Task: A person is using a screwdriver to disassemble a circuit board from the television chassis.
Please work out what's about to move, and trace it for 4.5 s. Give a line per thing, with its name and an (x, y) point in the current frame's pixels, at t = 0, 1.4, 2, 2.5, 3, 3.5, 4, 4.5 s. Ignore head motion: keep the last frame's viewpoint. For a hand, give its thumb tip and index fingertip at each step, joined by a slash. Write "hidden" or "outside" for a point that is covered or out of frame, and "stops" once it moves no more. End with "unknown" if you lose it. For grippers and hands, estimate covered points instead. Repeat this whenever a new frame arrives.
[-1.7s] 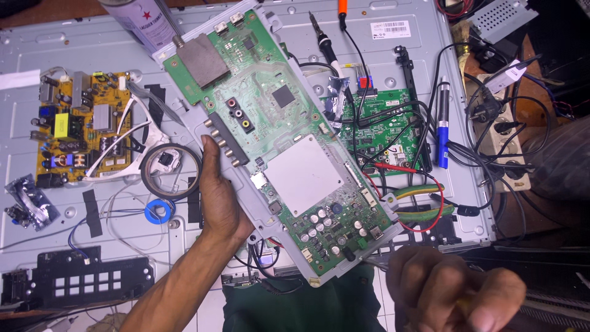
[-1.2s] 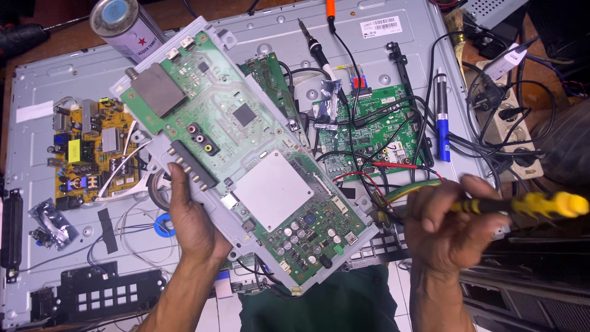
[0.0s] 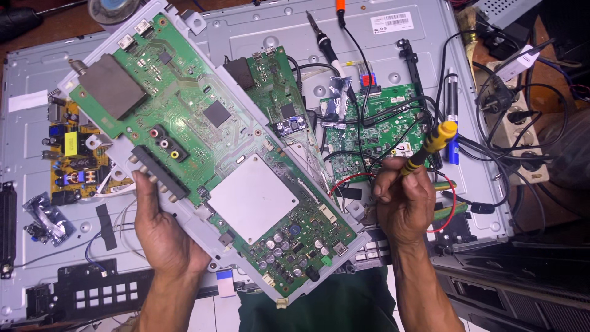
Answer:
green TV mainboard: (214, 157) (226, 154) (228, 155) (240, 159) (250, 160) (246, 162) (244, 160) (240, 175)
grey metal mounting plate: (184, 212) (199, 208) (200, 209) (210, 209) (220, 211) (220, 216) (217, 214) (205, 244)
yellow and black screwdriver: (419, 159) (429, 150) (457, 170) (365, 204) (338, 175) (332, 178) (326, 181) (409, 203)
left hand: (139, 180)/(168, 150) (153, 171)/(182, 144) (155, 169)/(182, 148) (164, 171)/(195, 147) (176, 180)/(209, 151) (173, 187)/(202, 154) (172, 185)/(202, 154) (155, 200)/(193, 168)
right hand: (412, 182)/(392, 167) (408, 179)/(393, 164) (421, 194)/(405, 177) (361, 231)/(365, 216) (325, 246)/(349, 209) (328, 246)/(346, 208) (328, 248)/(345, 206) (373, 282)/(397, 248)

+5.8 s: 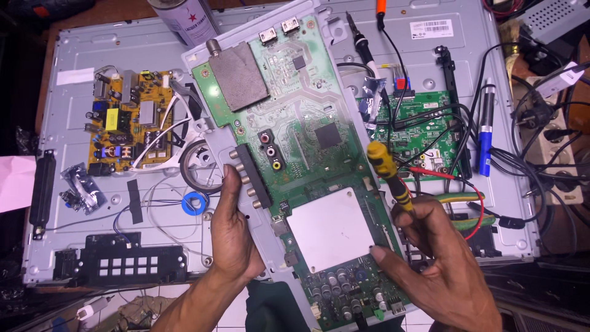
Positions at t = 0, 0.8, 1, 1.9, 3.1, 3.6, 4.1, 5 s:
green TV mainboard: (304, 171) (320, 171) (320, 169) (309, 159) (302, 148) (312, 147) (327, 151) (352, 163)
grey metal mounting plate: (258, 219) (278, 212) (278, 212) (268, 208) (266, 193) (277, 193) (290, 197) (312, 203)
yellow and black screwdriver: (398, 189) (372, 165) (384, 153) (438, 144) outside (523, 325) (396, 275) outside
left hand: (231, 174)/(273, 158) (258, 172)/(289, 169) (259, 172)/(284, 176) (239, 159)/(270, 141) (234, 143)/(265, 123) (242, 146)/(270, 124) (263, 154)/(292, 153) (291, 159)/(315, 175)
right hand: (380, 254)/(401, 233) (374, 211)/(380, 180) (379, 209)/(386, 184) (425, 213)/(417, 178) outside (472, 311)/(496, 277) outside outside

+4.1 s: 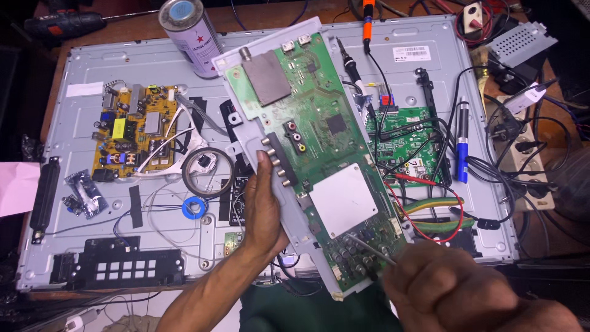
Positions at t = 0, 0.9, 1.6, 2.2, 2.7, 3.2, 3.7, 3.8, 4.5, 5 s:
green TV mainboard: (321, 157) (343, 168) (349, 169) (340, 172) (336, 172) (340, 172) (343, 170) (344, 168) (343, 169) (289, 173)
grey metal mounting plate: (288, 198) (307, 205) (315, 208) (305, 209) (302, 212) (305, 210) (307, 206) (309, 207) (311, 207) (260, 212)
yellow and black screwdriver: (378, 254) (467, 294) (443, 295) (403, 285) (386, 264) (391, 262) (407, 253) (412, 248) (463, 268) (482, 196)
left hand: (264, 159)/(290, 158) (288, 165)/(310, 180) (296, 164)/(313, 180) (285, 169)/(304, 181) (283, 168)/(303, 186) (287, 168)/(304, 184) (291, 168)/(294, 194) (292, 168)/(297, 193) (291, 167)/(306, 183) (233, 174)/(256, 158)
right hand: outside (489, 319)/(425, 296) (470, 299)/(406, 298) (440, 306)/(383, 301) (407, 282)/(359, 269) (414, 281)/(365, 254) (423, 274)/(373, 252) (429, 266)/(373, 256) (489, 303)/(424, 262) (482, 209)/(464, 195)

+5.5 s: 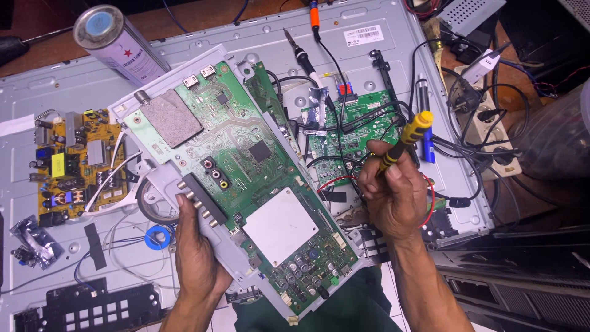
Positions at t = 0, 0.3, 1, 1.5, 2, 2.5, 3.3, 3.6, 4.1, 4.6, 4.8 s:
green TV mainboard: (249, 184) (242, 188) (240, 187) (250, 190) (254, 193) (259, 189) (159, 182) (96, 201) (96, 210) (95, 218) (95, 218)
grey metal mounting plate: (221, 235) (213, 241) (214, 239) (226, 239) (224, 241) (212, 236) outside outside (94, 268) (163, 226) (198, 211)
yellow and black screwdriver: (396, 152) (392, 147) (396, 139) (308, 160) (322, 149) (331, 145) (217, 131) (134, 155) (113, 189) (277, 104) (301, 122)
left hand: (182, 202)/(207, 178) (173, 206)/(200, 179) (172, 204)/(199, 179) (190, 204)/(217, 185) (193, 201)/(223, 184) (171, 209)/(205, 191) outside outside outside/(73, 283) (92, 266)/(127, 227) (131, 236)/(162, 210)
right hand: (393, 175)/(378, 148) (388, 171)/(379, 142) (383, 172)/(367, 160) (307, 209)/(309, 188) (316, 209)/(322, 199) (322, 201)/(333, 186) (223, 192)/(233, 180) (157, 206)/(166, 195) (135, 229)/(133, 209) (267, 164)/(285, 161) (299, 172)/(320, 176)

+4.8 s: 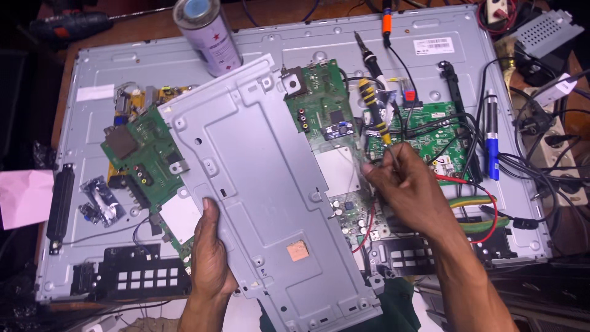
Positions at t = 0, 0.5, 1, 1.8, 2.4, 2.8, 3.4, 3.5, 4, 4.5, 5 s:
green mainboard with blue module and wires: (327, 138) (327, 138) (322, 144) (405, 110) (349, 132) (341, 135) (338, 137) (339, 137) (339, 139) (340, 142) (333, 138)
grey metal mounting plate: (263, 194) (272, 176) (248, 174) (234, 73) (261, 104) (280, 162) (271, 127) (271, 127) (272, 119) (276, 125) (271, 117)
yellow and black screwdriver: (378, 120) (372, 119) (381, 113) (525, 129) (482, 125) (453, 126) (432, 126) (433, 126) (433, 132) (430, 134) (410, 139)
left hand: (206, 206)/(228, 187) (195, 200)/(211, 180) (170, 200)/(191, 176) (86, 146)/(106, 96) (233, 119)/(266, 125) (268, 129)/(276, 157) (282, 140)/(296, 152) (283, 140)/(298, 150) (281, 137)/(304, 137) (302, 144)/(301, 148) (294, 134)/(299, 141)
right hand: (368, 169)/(389, 176) (369, 163)/(381, 165) (368, 164)/(392, 162) (443, 174)/(475, 183) (411, 184)/(447, 190) (398, 182)/(429, 188) (388, 181)/(414, 186) (389, 181)/(415, 186) (390, 183)/(416, 191) (388, 184)/(413, 193) (385, 187)/(384, 168)

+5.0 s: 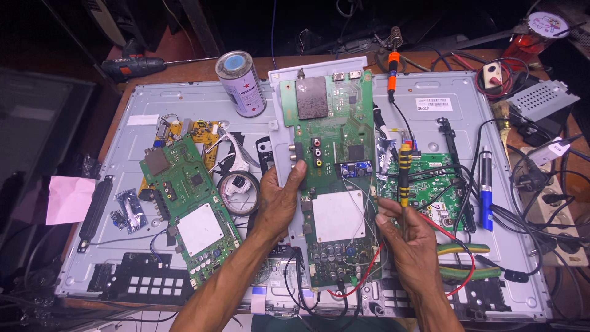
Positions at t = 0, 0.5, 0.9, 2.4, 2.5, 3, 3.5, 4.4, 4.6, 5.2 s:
green mainboard with blue module and wires: (336, 175) (335, 168) (342, 174) (326, 199) (324, 202) (319, 196) (285, 206) (302, 196) (324, 188) (342, 209)
grey metal mounting plate: (283, 152) (287, 142) (300, 137) (437, 134) (448, 136) (407, 134) (395, 148) stops
yellow and black screwdriver: (404, 183) (394, 182) (395, 180) (403, 206) (397, 211) (385, 205) (369, 214) (397, 128) (394, 110) (385, 117)
left hand: (301, 168)/(305, 175) (299, 161)/(306, 162) (292, 157)/(302, 178) (269, 153)/(263, 174) (266, 158)/(271, 181) (242, 172)/(238, 174) (252, 151)/(250, 161) (248, 179)/(272, 163) (269, 178)/(298, 162) (291, 189)/(322, 189)
right hand: (380, 223)/(380, 206) (380, 223)/(376, 209) (380, 220)/(380, 210) (382, 249)/(378, 243) (379, 250)/(372, 245) (369, 245)/(362, 241) (358, 253)/(350, 247) (401, 166)/(383, 172) (399, 136)/(394, 150) (390, 141)/(391, 155)

